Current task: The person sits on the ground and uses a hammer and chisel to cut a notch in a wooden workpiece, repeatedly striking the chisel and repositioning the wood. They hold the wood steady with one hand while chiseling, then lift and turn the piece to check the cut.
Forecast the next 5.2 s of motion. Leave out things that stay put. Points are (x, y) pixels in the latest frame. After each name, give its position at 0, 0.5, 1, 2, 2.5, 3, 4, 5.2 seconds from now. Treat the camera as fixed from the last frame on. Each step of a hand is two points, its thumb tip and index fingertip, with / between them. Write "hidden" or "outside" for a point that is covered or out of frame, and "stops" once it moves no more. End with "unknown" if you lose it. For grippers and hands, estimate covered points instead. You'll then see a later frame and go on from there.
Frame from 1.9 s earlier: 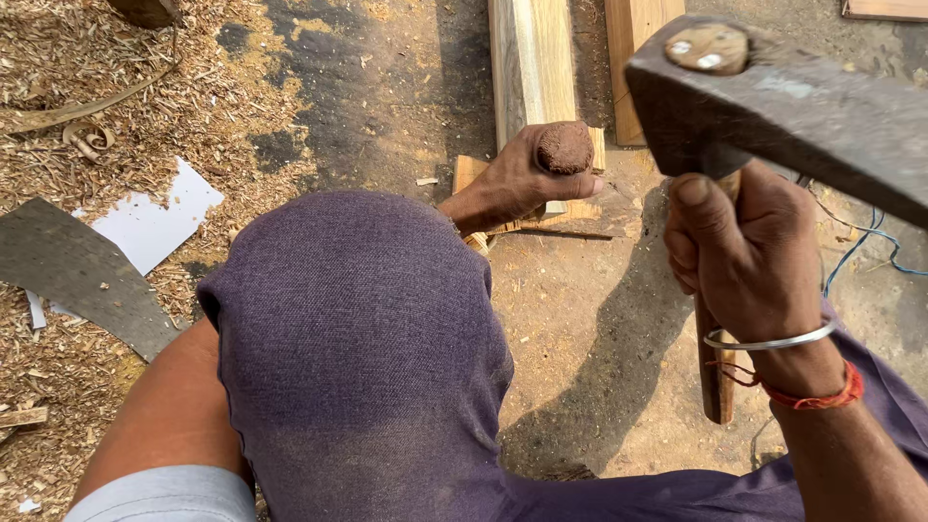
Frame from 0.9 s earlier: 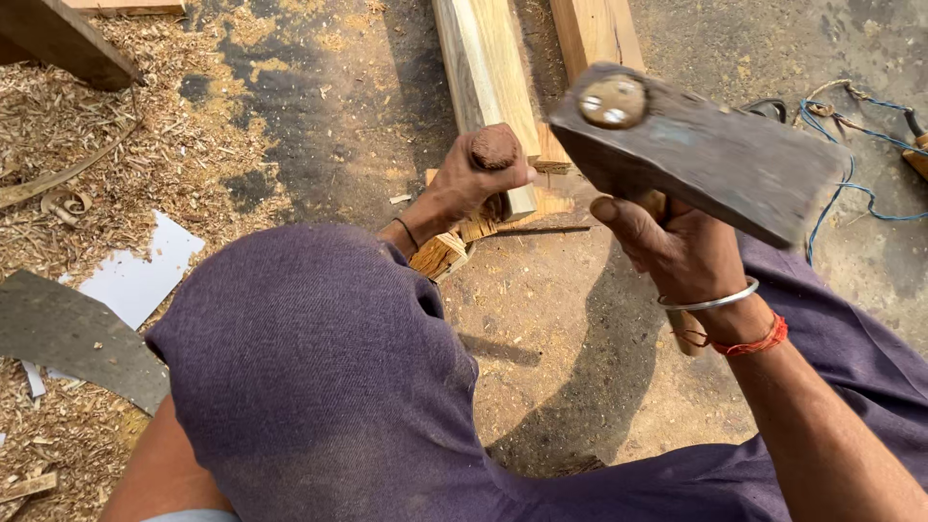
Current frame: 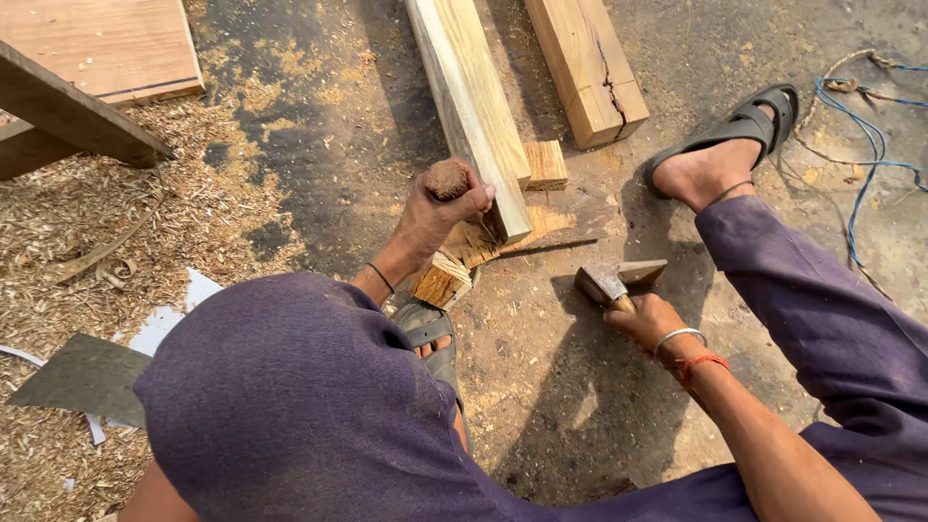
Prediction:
adze-style hammer with wooden handle: (624, 302) (639, 357) (591, 283) stops
wooden-handled chisel: (451, 188) (442, 218) (389, 165) (543, 334) (514, 289) stops
notched wooden beam: (467, 101) (467, 101) (467, 101) (467, 101) (443, 52) (444, 35) (403, 55) (457, 68)
chunky wooden offcut block: (439, 280) (439, 280) (439, 280) (445, 280) (385, 289) stops
left hand: (493, 192)/(478, 195) (501, 187)/(486, 189) (496, 103)/(477, 116) (463, 286)/(455, 260) (430, 112)/(403, 106) (498, 150)/(476, 149) (455, 153)/(393, 146) (494, 114)/(466, 139)
right hand: (604, 315)/(624, 327) (569, 295)/(577, 299) (552, 245)/(559, 236) (572, 360)/(595, 350) (510, 230)/(542, 206) (511, 235)/(539, 220) (450, 244)/(487, 240) (477, 251)/(526, 197)

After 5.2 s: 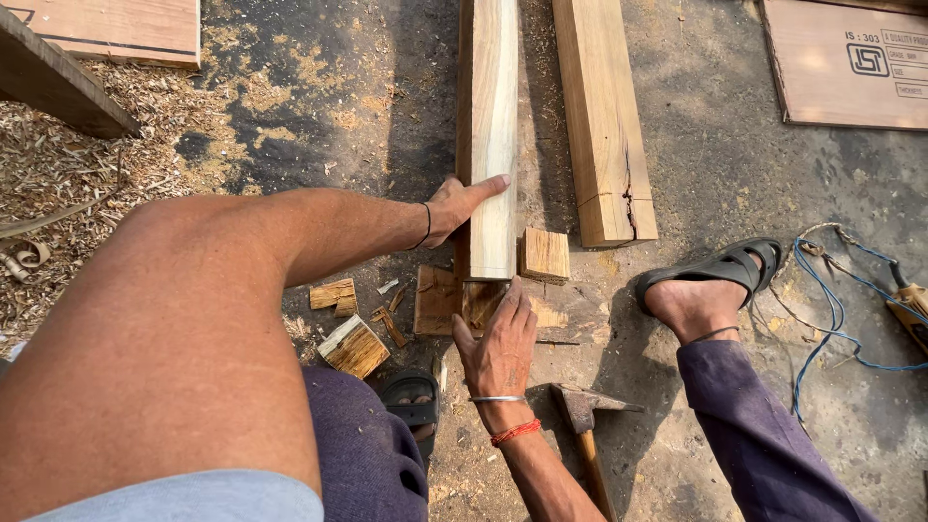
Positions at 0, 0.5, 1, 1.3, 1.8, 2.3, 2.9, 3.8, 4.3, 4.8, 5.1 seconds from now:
wooden-handled chisel: (519, 428) (519, 428) (519, 428) (519, 428) (519, 428) (519, 428) (525, 426) (615, 275) (605, 287) (658, 356) (671, 349)
notched wooden beam: (489, 138) (462, 151) (468, 159) (470, 158) (475, 165) (495, 181) (495, 182) (504, 191) stops
left hand: (505, 182)/(466, 192) (492, 187)/(409, 167) (504, 205)/(432, 162) (508, 205)/(434, 161) (512, 191)/(444, 162) (490, 234)/(477, 175) (493, 235)/(490, 239) (652, 219)/(646, 159) (628, 244)/(617, 205) (564, 225)/(534, 232) (557, 224)/(529, 234)
right hand: (456, 318)/(519, 278) (433, 325)/(497, 280) (454, 326)/(504, 279) (469, 300)/(515, 266) (494, 252)/(510, 234) (531, 309)/(538, 275) (510, 417)/(532, 405) (583, 405)/(607, 412) (573, 424)/(584, 439) (561, 419)/(580, 440) (558, 418)/(578, 441)

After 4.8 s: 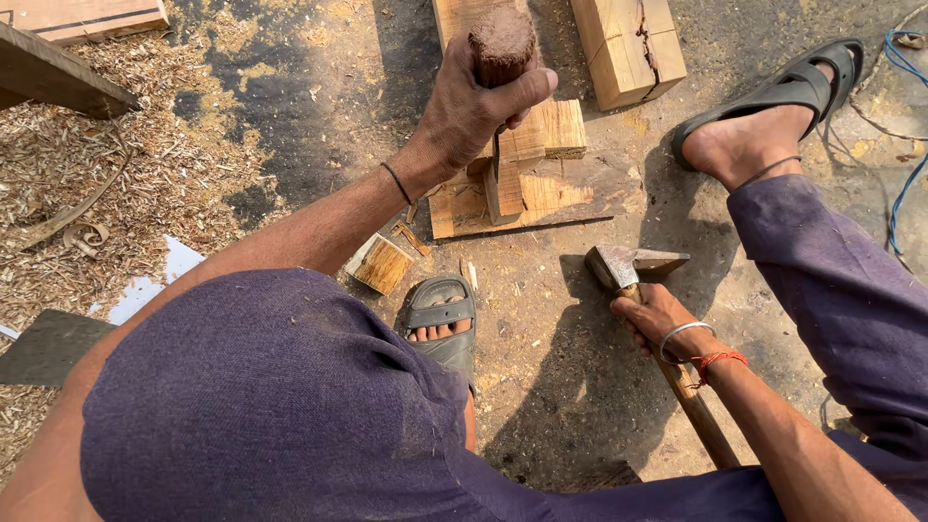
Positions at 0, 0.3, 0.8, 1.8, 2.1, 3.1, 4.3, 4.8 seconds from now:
adze-style hammer with wooden handle: (642, 312) (639, 311) (638, 312) (643, 315) (675, 240) (594, 181) (682, 203) (598, 188)
wooden-handled chisel: (499, 84) (495, 85) (494, 83) (528, 107) (560, 94) (591, 71) (595, 78) (560, 93)
left hand: (553, 76)/(525, 96) (544, 77)/(519, 100) (540, 72)/(515, 97) (577, 113)/(555, 108) (612, 103)/(593, 99) (648, 88)/(635, 85) (647, 95)/(626, 92) (617, 106)/(593, 107)
right hand: (613, 303)/(635, 320) (609, 303)/(633, 321) (609, 302)/(633, 322) (609, 297)/(625, 318) (654, 213)/(671, 233) (694, 116)/(708, 160) (782, 49)/(781, 123) (697, 81)/(698, 146)

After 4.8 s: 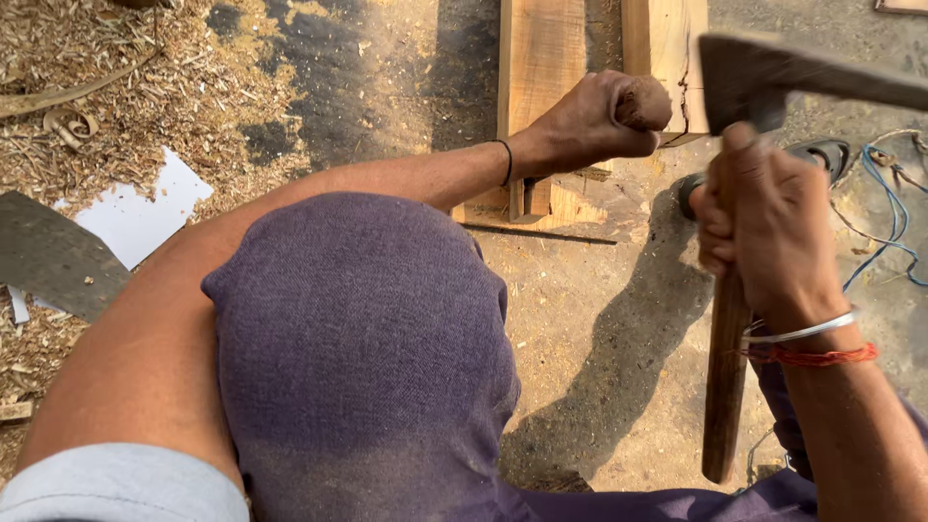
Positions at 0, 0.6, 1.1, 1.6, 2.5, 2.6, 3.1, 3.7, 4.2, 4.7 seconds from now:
adze-style hammer with wooden handle: (742, 188) (718, 203) (746, 290) (742, 288) (743, 283) (743, 283) (743, 281) (742, 278) (788, 236) (801, 292)
wooden-handled chisel: (631, 112) (598, 140) (541, 86) (563, 107) (553, 113) (553, 113) (554, 115) (560, 122) (636, 137) (660, 140)
left hand: (654, 142)/(633, 137) (617, 168)/(601, 155) (591, 89)/(567, 98) (616, 111)/(589, 116) (605, 106)/(573, 124) (606, 106)/(574, 124) (609, 106)/(574, 127) (619, 124)/(587, 132) (665, 175)/(651, 159) (680, 175)/(665, 160)
right hand: (754, 134)/(731, 193) (704, 173)/(697, 225) (721, 244)/(721, 275) (720, 235)/(721, 277) (720, 230)/(715, 261) (720, 229)/(715, 262) (720, 228)/(717, 266) (720, 229)/(715, 264) (790, 216)/(744, 230) (831, 186)/(802, 229)

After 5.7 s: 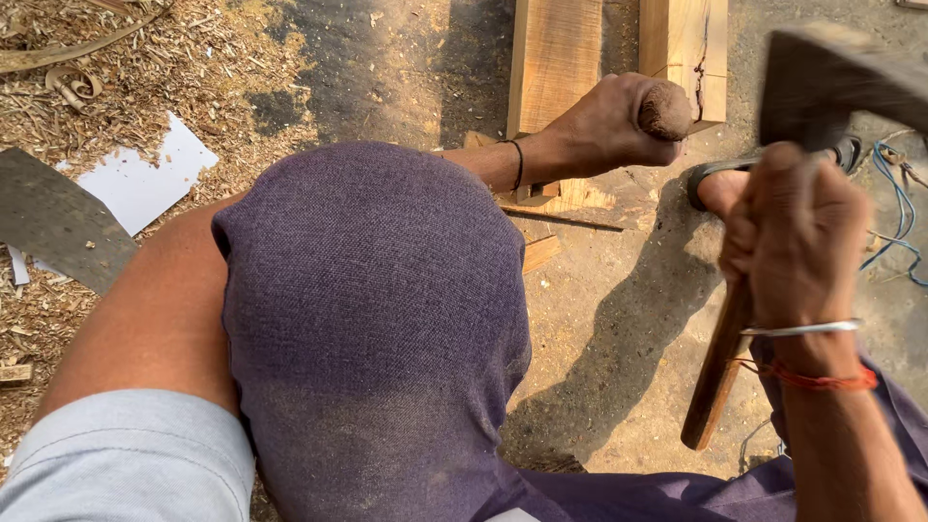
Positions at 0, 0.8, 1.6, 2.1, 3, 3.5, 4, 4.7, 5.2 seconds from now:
adze-style hammer with wooden handle: (783, 188) (796, 235) (789, 218) (798, 197) (744, 161) (801, 229) (782, 174) (774, 218) (792, 211)
wooden-handled chisel: (652, 116) (612, 63) (655, 80) (661, 85) (663, 97) (651, 82) (657, 92) (657, 94) (636, 98)
left hand: (679, 154)/(666, 139) (664, 85)/(647, 56) (697, 117)/(695, 84) (698, 122)/(698, 84) (682, 132)/(680, 113) (690, 118)/(688, 89) (688, 127)/(680, 104) (683, 129)/(671, 108) (663, 134)/(654, 117)
right hand: (796, 173)/(771, 228) (792, 191)/(757, 247) (856, 187)/(777, 218) (852, 89)/(790, 169) (744, 127)/(729, 186) (882, 148)/(823, 203) (802, 111)/(763, 179) (821, 106)/(778, 157) (838, 120)/(788, 172)

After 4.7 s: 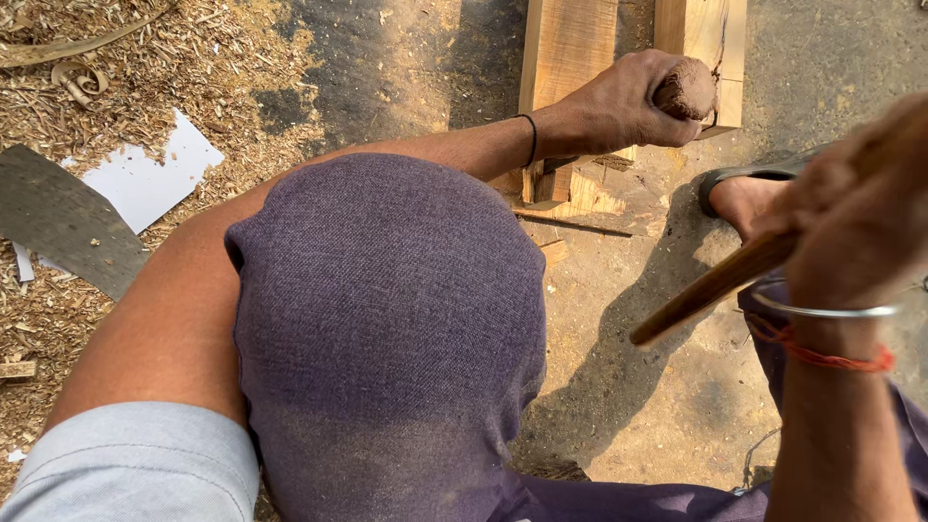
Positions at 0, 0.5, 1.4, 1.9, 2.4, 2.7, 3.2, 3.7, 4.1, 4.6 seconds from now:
adze-style hammer with wooden handle: (790, 232) (810, 226) (821, 219) (765, 158) (754, 165) (776, 169) (802, 161) (738, 266) (754, 267) (754, 249)
wooden-handled chisel: (671, 99) (650, 102) (667, 97) (665, 100) (659, 103) (662, 105) (645, 107) (556, 100) (651, 94) (664, 112)
left hand: (697, 136)/(686, 113) (676, 140)/(668, 122) (695, 136)/(694, 114) (689, 137)/(698, 113) (686, 139)/(684, 121) (678, 140)/(674, 118) (658, 140)/(639, 129) (609, 119)/(586, 85) (699, 132)/(684, 101) (702, 155)/(692, 136)
right hand: (845, 119)/(797, 169) (863, 135)/(807, 185) (874, 179)/(796, 230) (768, 108)/(756, 175) (754, 128)/(742, 188) (734, 132)/(730, 187) (761, 123)/(740, 172) (702, 217)/(707, 245) (733, 217)/(730, 259) (714, 207)/(713, 241)

